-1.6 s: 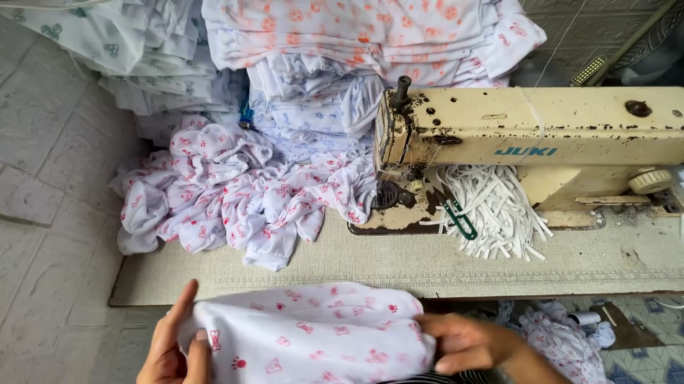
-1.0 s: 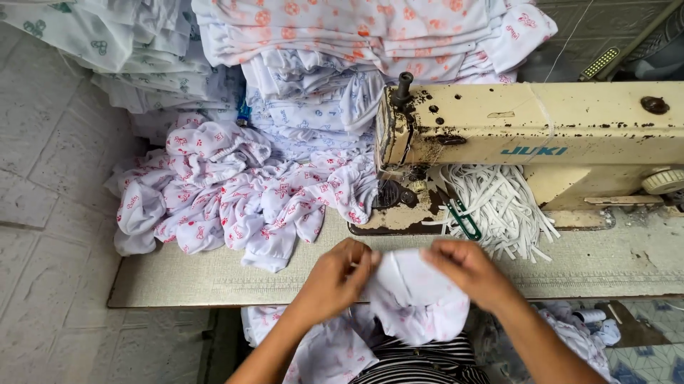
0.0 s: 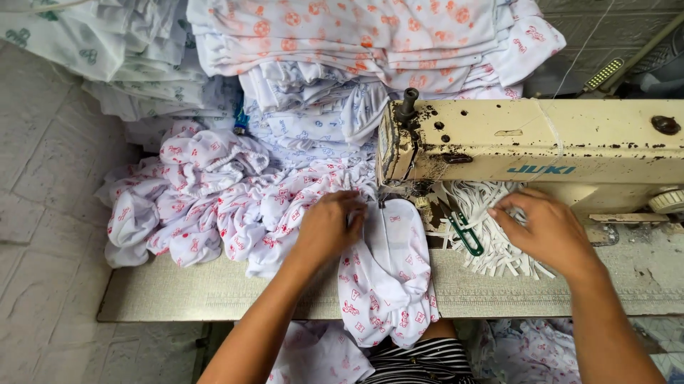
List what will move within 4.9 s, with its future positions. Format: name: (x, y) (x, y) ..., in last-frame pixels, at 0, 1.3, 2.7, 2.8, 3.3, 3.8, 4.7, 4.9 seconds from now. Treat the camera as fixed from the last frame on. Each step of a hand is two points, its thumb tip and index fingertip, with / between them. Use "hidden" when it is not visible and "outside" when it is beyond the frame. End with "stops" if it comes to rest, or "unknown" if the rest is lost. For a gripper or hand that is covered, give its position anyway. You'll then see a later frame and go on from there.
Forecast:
white elastic strip: hidden (372, 252) (384, 234) (387, 238) (386, 237) (384, 230) hidden hidden
left hand: (360, 214)/(367, 206) (259, 258)/(266, 263) (379, 213)/(378, 213) (378, 212)/(376, 212) (375, 219)/(372, 212) (364, 219)/(373, 217) (405, 230)/(389, 193) (414, 233)/(392, 196)
right hand: (494, 213)/(496, 213) (473, 239)/(470, 237) (395, 212)/(395, 210) (389, 213)/(391, 213) (388, 211)/(390, 204) (405, 220)/(394, 222) (539, 208)/(553, 212) (590, 230)/(603, 215)

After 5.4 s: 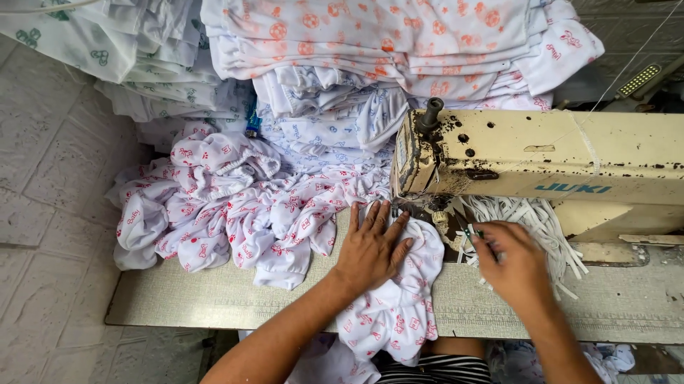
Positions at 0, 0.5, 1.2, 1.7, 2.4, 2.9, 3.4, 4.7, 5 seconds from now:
white garment with red print: (395, 293) (355, 293) (358, 290) (356, 288) (327, 267) (329, 280) (332, 282) (315, 243) (309, 248)
green thread snips: (481, 239) (467, 211) (423, 212) (458, 210) (474, 236) stops
left hand: (414, 240)/(408, 214) (388, 228)/(390, 222) (396, 232)/(407, 224) (374, 291)/(381, 249) (375, 270)/(379, 254) (401, 361)/(393, 344) (409, 372)/(410, 336) (370, 227)/(378, 221) (360, 258)/(362, 247)
right hand: (474, 243)/(473, 230) (481, 221)/(482, 219) (425, 219)/(446, 231) (450, 236)/(459, 202) (374, 341)/(392, 341) (419, 320)/(409, 324) (417, 331)/(415, 291) (405, 246)/(394, 247) (394, 263)/(385, 238)

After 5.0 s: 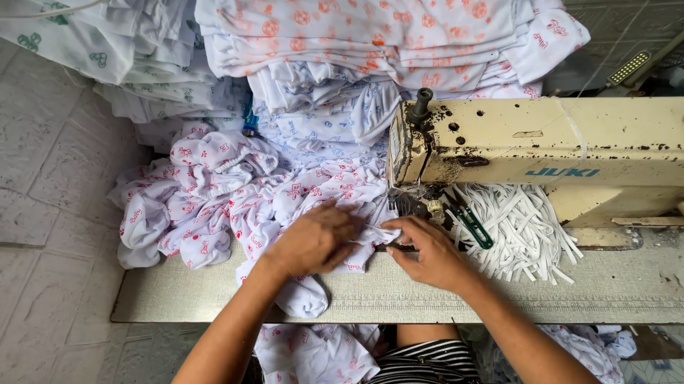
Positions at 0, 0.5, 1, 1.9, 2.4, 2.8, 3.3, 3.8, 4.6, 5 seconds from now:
white garment with red print: (310, 240) (324, 250) (331, 272) (317, 238) (314, 244) (333, 257) (333, 265) (325, 249) (327, 255) (326, 248)
left hand: (360, 248)/(361, 238) (393, 259)/(389, 260) (384, 366)/(418, 303) (372, 222)/(378, 220) (399, 284)/(388, 271) (403, 315)/(399, 310) (396, 343)/(422, 308) (389, 263)/(401, 248) (398, 346)/(392, 334) (384, 266)/(397, 246)
right hand: (393, 252)/(383, 229) (404, 313)/(402, 309) (416, 311)/(404, 284) (399, 235)/(388, 233) (383, 304)/(386, 294) (422, 288)/(411, 297) (415, 314)/(401, 294) (399, 305)/(392, 292) (401, 327)/(395, 315) (402, 323)/(392, 315)

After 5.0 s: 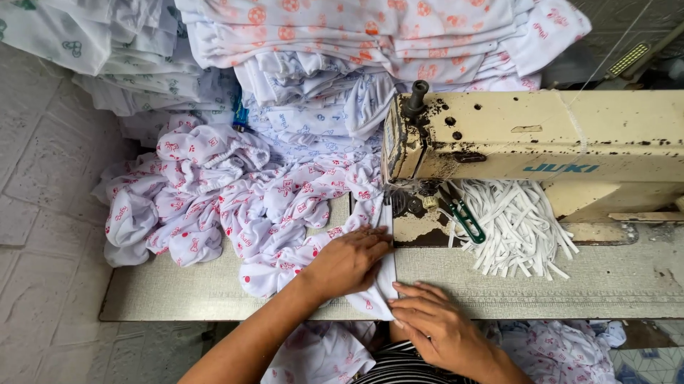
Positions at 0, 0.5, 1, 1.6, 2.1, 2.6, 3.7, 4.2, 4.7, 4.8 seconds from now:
white garment with red print: (321, 245) (317, 225) (324, 237) (318, 211) (309, 222) stops
white garment with red print: hidden hidden hidden hidden (310, 383) (306, 368) outside outside outside outside
left hand: (380, 264)/(394, 244) (362, 234)/(371, 234) (382, 264)/(399, 248) (371, 209)/(377, 203) outside outside (290, 358)/(298, 355) outside outside outside
right hand: (398, 322)/(388, 314) (397, 243)/(386, 240) (402, 312)/(390, 301) (392, 241)/(379, 234) outside (348, 315)/(353, 310) (376, 351)/(375, 350) (344, 376)/(339, 372) (340, 379)/(329, 371) outside/(339, 376)

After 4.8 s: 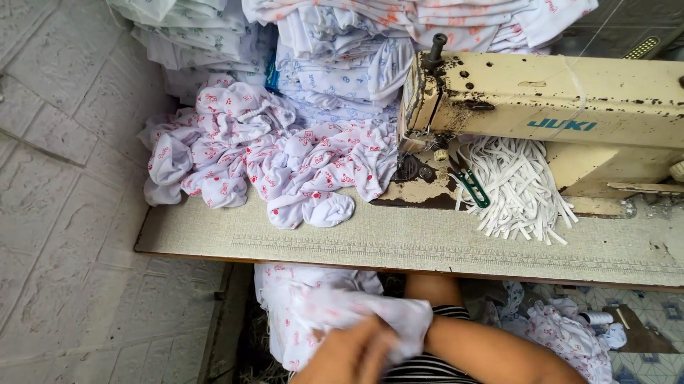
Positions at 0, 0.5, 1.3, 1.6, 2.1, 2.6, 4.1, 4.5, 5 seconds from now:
white garment with red print: (363, 320) (375, 307) (374, 277) (425, 289) (410, 247) (410, 241) stops
left hand: (383, 336)/(385, 334) (360, 326)/(391, 284) (380, 288)/(377, 241) (404, 252)/(396, 250) (392, 168)/(395, 164) (390, 163)/(392, 156) (331, 215)/(338, 216) (392, 240)/(407, 219) (402, 207)/(404, 200)
right hand: (354, 334)/(342, 326) (386, 316)/(376, 314) (410, 335)/(401, 286) (434, 258)/(431, 270) (420, 168)/(434, 180) (503, 162)/(509, 167) (467, 215)/(461, 212) (403, 249)/(404, 239) (410, 209)/(405, 205)

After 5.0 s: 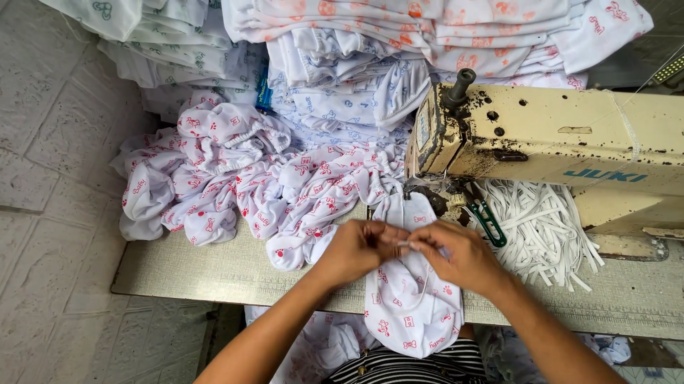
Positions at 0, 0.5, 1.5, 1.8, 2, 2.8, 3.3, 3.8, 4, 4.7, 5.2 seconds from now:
white garment with red print: (318, 205) (318, 205) (318, 205) (318, 205) (318, 205) (318, 205) (318, 205) (318, 205) (318, 205) (311, 192) (234, 200)
white garment with red print: (414, 279) (414, 279) (413, 273) (413, 274) (413, 275) (417, 279) (382, 274) (384, 275) (384, 276) (383, 274) (395, 272)
green thread snips: (486, 221) (486, 221) (486, 221) (486, 221) (486, 221) (486, 221) (464, 209) (442, 198) (437, 196) (505, 232) (505, 232)
white elastic strip: (406, 269) (411, 235) (410, 213) (410, 212) (407, 226) (407, 226) (407, 226) (407, 226) (407, 226) (407, 226) hidden
bunch of red-printed white garments: (281, 187) (281, 187) (281, 187) (281, 187) (281, 187) (281, 187) (281, 187) (281, 187) (281, 187) (288, 180) (219, 166)
left hand: (408, 246)/(410, 235) (402, 215)/(404, 214) (389, 200)/(399, 202) (390, 198)/(400, 201) (408, 216)/(414, 204) (432, 227)/(424, 191) (409, 218)/(411, 207) (410, 221)/(425, 208) (410, 220)/(426, 208) (277, 184)/(280, 143) (411, 286)/(408, 264)
right hand: (416, 244)/(411, 240) (419, 218)/(417, 216) (433, 208)/(417, 206) (434, 209)/(416, 203) (472, 221)/(475, 208) (517, 224)/(522, 207) (493, 213)/(495, 209) (442, 208)/(454, 206) (443, 200)/(452, 215) (450, 267)/(453, 229) (423, 303)/(425, 251)

